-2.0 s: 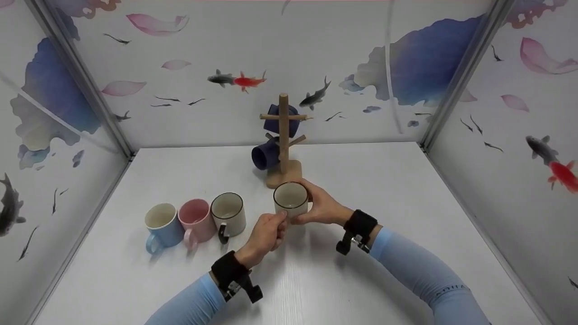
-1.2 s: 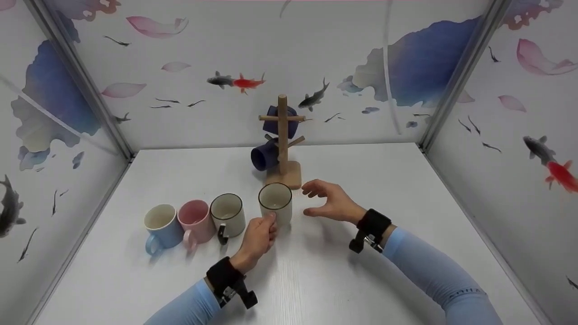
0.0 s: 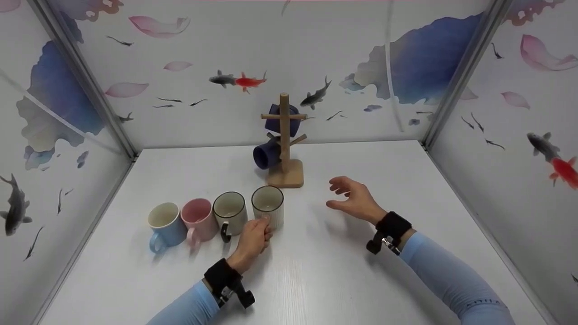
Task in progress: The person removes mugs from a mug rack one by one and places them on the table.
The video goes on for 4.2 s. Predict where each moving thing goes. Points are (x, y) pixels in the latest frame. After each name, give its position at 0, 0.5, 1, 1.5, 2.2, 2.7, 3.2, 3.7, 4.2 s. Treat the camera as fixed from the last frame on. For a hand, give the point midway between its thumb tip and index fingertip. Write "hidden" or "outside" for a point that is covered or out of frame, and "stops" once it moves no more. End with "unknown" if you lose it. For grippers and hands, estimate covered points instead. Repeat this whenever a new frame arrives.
left hand: (272, 225) (268, 228) (268, 227) (271, 230) (262, 226) (282, 217) (291, 197) (283, 150) (270, 112)
right hand: (331, 194) (338, 197) (343, 197) (346, 202) (344, 207) (330, 203) (321, 189) (314, 163) (310, 123)

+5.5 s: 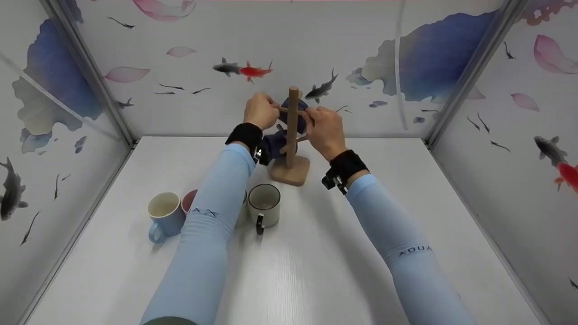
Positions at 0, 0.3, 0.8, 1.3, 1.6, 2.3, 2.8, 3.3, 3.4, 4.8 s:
navy blue mug: (294, 116) (296, 115) (309, 115) (306, 119) (310, 122) (301, 123) (301, 131) (304, 127) (306, 129) (312, 128)
navy blue mug: (275, 145) (276, 144) (285, 144) (287, 145) (293, 151) (300, 148) stops
left hand: (280, 109) (281, 107) (283, 107) (284, 114) (304, 123) (283, 116) stops
right hand: (309, 120) (307, 122) (299, 129) (328, 106) (319, 104) (305, 111) (310, 113) (317, 110) (321, 115) (316, 117)

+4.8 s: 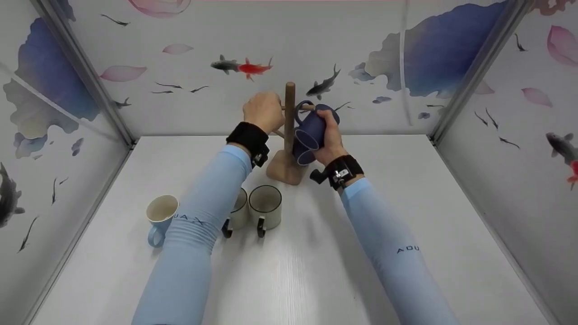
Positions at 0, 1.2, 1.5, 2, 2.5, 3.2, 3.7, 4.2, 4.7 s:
navy blue mug: (314, 127) (320, 125) (321, 124) (323, 125) (323, 128) (319, 135) (316, 142) (313, 150) (311, 157)
left hand: (283, 116) (281, 161) (281, 167) (280, 171) (282, 172) (282, 175) (283, 165) (288, 155) (292, 155)
right hand: (318, 116) (324, 113) (324, 113) (325, 114) (323, 118) (318, 126) (315, 132) (309, 141) (306, 149)

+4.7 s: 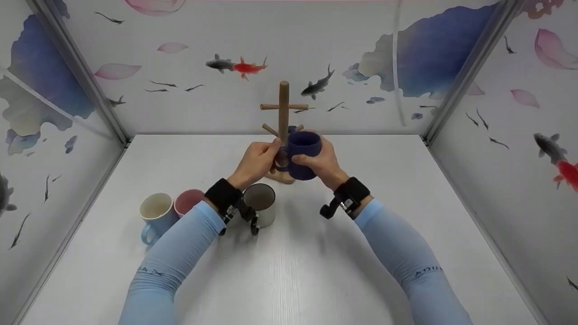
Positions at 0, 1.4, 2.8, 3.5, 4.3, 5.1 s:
navy blue mug: (304, 155) (303, 171) (293, 161) (295, 166) (303, 182) (302, 202)
left hand: (285, 153) (291, 174) (284, 172) (288, 180) (301, 199) (304, 218)
right hand: (300, 148) (300, 166) (313, 173) (329, 171) stops

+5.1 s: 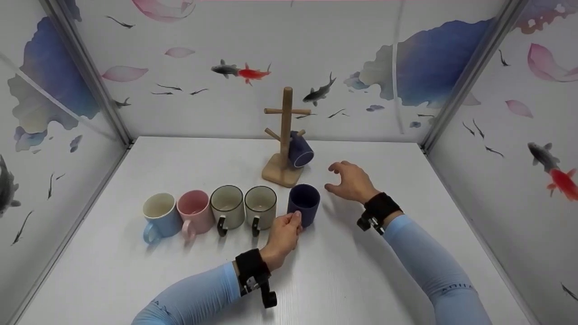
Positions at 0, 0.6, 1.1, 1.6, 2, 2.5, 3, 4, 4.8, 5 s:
navy blue mug: (303, 204) (296, 207) stops
left hand: (304, 220) (299, 224) (302, 225) (305, 234) (301, 238) (299, 228) (300, 182) (292, 150) (291, 153) (289, 155)
right hand: (331, 179) (329, 183) (330, 187) (330, 188) (330, 182) (331, 171) (328, 166) (324, 158) stops

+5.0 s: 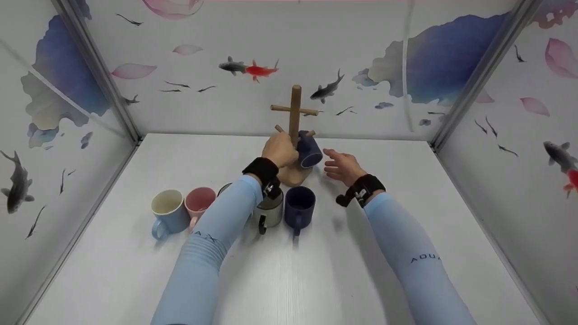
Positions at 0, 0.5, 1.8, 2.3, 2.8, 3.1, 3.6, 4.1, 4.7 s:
navy blue mug: (309, 151) (313, 158) (320, 163) (325, 163) (336, 159) (340, 156) (338, 153) (339, 158) (330, 163)
left hand: (296, 153) (292, 156) (294, 155) (293, 156) (293, 155) (290, 158) (296, 169) (303, 169) (316, 160)
right hand: (332, 155) (327, 152) (323, 152) (327, 153) (339, 150) (341, 147) (339, 144) (337, 148) (327, 153)

